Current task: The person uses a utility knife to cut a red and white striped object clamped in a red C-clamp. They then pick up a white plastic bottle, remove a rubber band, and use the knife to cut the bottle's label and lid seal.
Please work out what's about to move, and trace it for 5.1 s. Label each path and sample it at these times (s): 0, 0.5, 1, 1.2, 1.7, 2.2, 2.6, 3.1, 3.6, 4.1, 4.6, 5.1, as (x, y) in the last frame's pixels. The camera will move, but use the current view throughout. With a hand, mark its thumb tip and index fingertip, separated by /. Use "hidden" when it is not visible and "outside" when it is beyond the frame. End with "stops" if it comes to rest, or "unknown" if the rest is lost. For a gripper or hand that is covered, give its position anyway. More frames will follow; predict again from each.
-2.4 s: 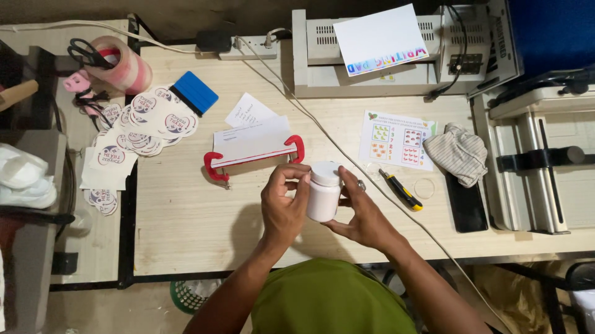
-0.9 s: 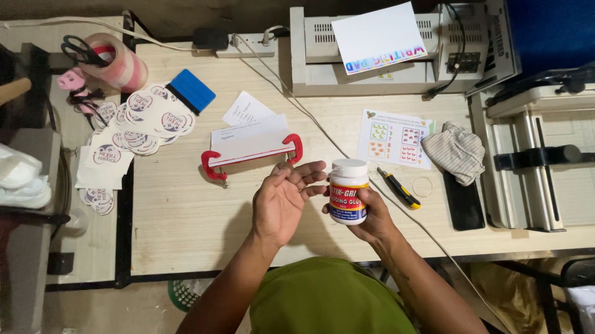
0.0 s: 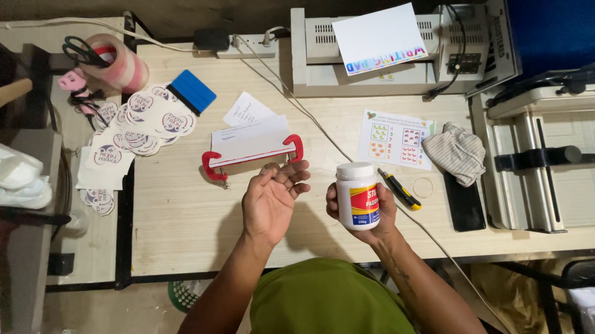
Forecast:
white plastic glue bottle: (358, 197) (360, 195) (371, 183) (349, 176) (331, 174) stops
clear plastic lid seal: (282, 173) (271, 173) (261, 174) (266, 182) (288, 175) hidden hidden hidden hidden hidden hidden hidden
left hand: (267, 169)/(279, 174) (254, 166)/(265, 170) (235, 161)/(247, 164) (239, 164)/(256, 162) (284, 172)/(281, 161) (312, 202)/(318, 190) (316, 202)/(328, 201) (298, 197)/(309, 197) (297, 198)/(307, 198) (313, 196)/(321, 195) (318, 181)/(331, 183) (267, 193)/(276, 196)
right hand: (385, 184)/(339, 179) (386, 180)/(341, 173) (400, 172)/(351, 160) (344, 179)/(351, 159) (325, 190)/(341, 161) (313, 208)/(302, 195) (390, 160)/(384, 159) (378, 171)/(379, 165) (366, 169)/(368, 164) (384, 166)/(388, 160) (322, 196)/(330, 185) (283, 229)/(251, 217)

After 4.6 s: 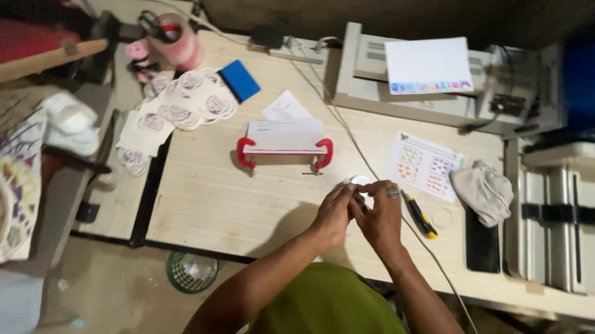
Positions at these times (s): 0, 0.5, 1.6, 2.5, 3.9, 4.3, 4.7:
left hand: (351, 186)/(363, 191) (298, 186)/(306, 191) (243, 185)/(259, 196) (247, 179)/(256, 153) (134, 185)/(129, 183) (140, 186)/(130, 180) (244, 186)/(245, 174)
right hand: (352, 201)/(364, 191) (312, 222)/(287, 201) (242, 223)/(235, 209) (229, 176)/(226, 144) (276, 164)/(273, 158) (319, 169)/(308, 167) (487, 142)/(442, 127)

